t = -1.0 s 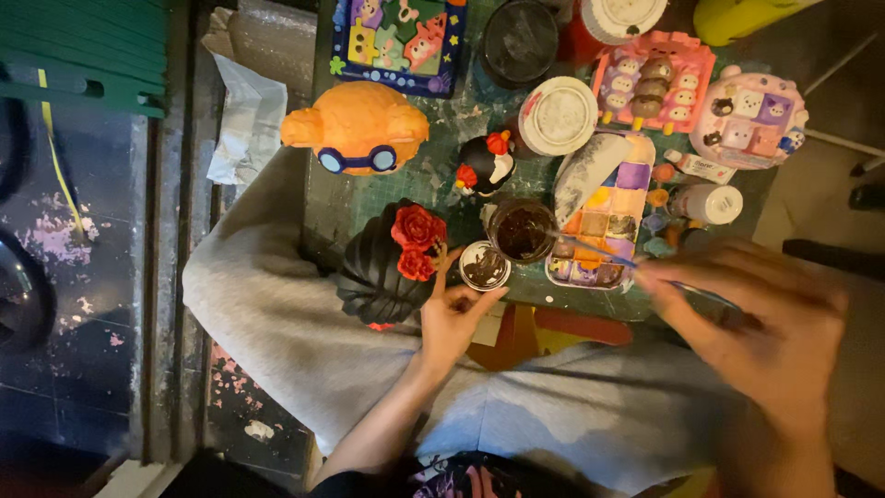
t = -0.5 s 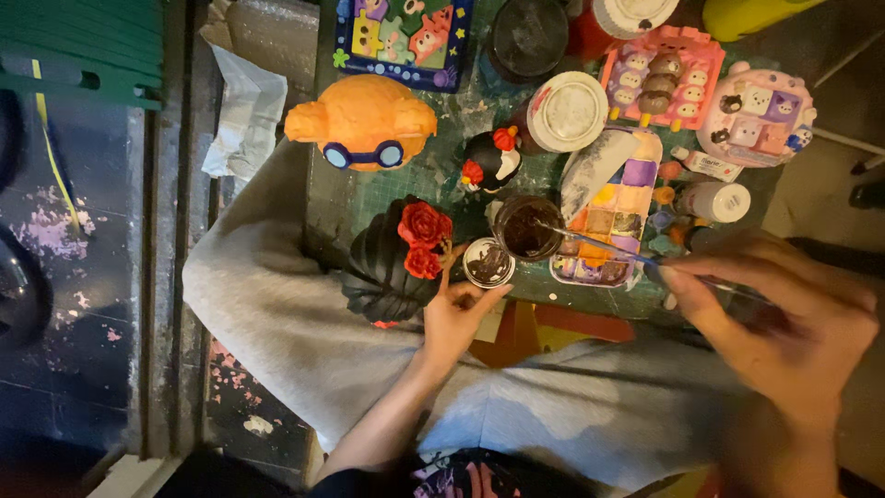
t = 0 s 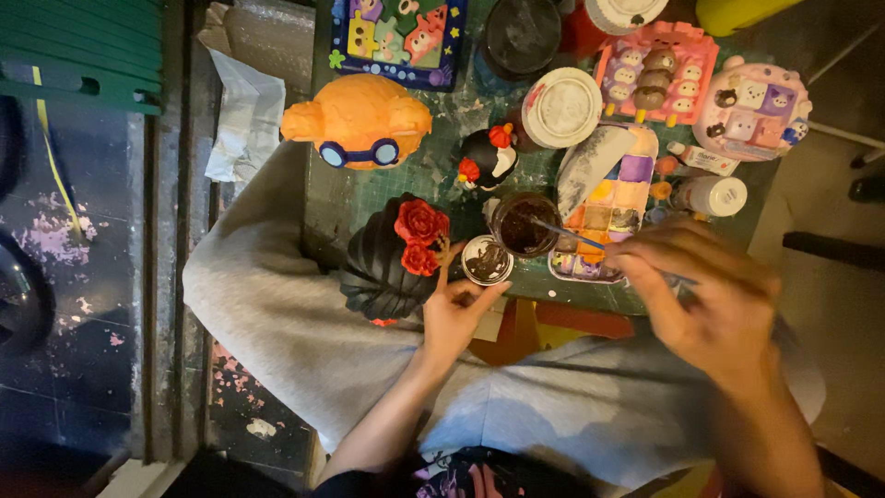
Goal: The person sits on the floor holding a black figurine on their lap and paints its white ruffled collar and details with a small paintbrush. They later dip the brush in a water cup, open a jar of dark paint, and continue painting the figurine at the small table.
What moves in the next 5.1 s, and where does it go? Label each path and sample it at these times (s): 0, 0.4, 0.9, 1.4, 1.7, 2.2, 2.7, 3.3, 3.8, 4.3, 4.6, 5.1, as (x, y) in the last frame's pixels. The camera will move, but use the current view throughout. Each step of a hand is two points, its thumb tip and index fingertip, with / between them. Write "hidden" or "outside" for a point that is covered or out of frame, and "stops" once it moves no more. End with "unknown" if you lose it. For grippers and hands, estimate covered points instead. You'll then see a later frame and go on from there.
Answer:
thin blue paintbrush: (603, 248) (566, 228) (558, 227) (685, 253) (676, 295) (640, 297) (629, 289) (626, 289) (619, 296) (691, 315) outside outside
small white paint jar lid: (487, 260) (488, 259) (488, 259) (487, 260) (482, 260) (478, 260) (476, 260) (478, 256) (482, 263) (500, 298) (510, 310) (506, 318)
left hand: (504, 284)/(461, 239) (506, 284)/(464, 237) (504, 286)/(466, 242) (502, 286)/(462, 238) (501, 288)/(456, 238) (496, 287)/(451, 240) (494, 289)/(450, 242) (495, 287)/(452, 239) (499, 289)/(462, 244) (525, 318)/(483, 279) (529, 337)/(494, 286) (532, 345)/(492, 290)
right hand: (619, 253)/(620, 247) (582, 237)/(585, 227) (576, 234)/(576, 222) (784, 256)/(762, 268) (743, 326)/(726, 322) (679, 317)/(664, 306) (654, 304)/(645, 293) (645, 307)/(641, 293) (632, 314)/(631, 298) (734, 330)/(723, 310) outside outside

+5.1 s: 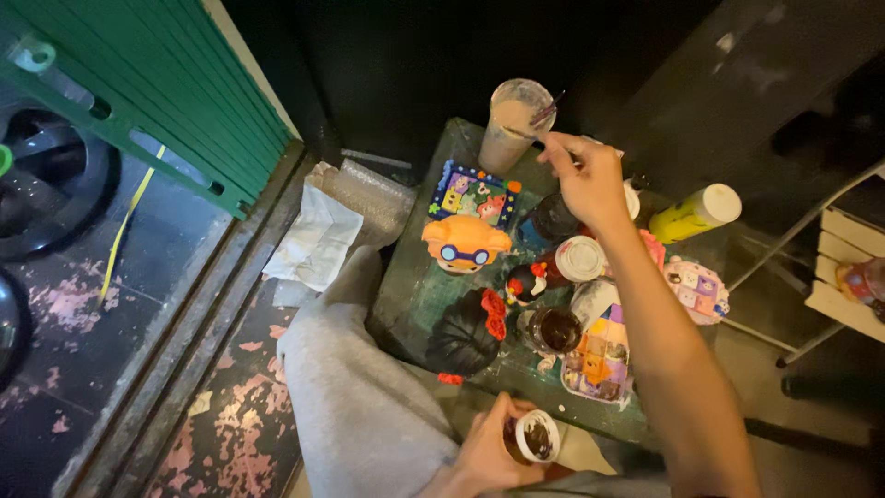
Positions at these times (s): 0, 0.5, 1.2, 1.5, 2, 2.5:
thin blue paintbrush: (546, 141) (552, 134) (534, 141) (547, 133) (558, 147) (572, 144)
small white paint jar lid: (536, 436) (539, 437) (542, 436) (543, 431) (557, 406) (566, 382)
left hand: (558, 462)/(526, 410) (560, 464)/(528, 414) (565, 464)/(535, 408) (566, 459)/(542, 398) (572, 430)/(551, 369) (580, 407)/(561, 346)
right hand: (546, 123)/(536, 118) (540, 127)/(530, 122) (534, 129)/(523, 123) (536, 130)/(527, 123) (566, 144)/(555, 131) (579, 164)/(570, 143)

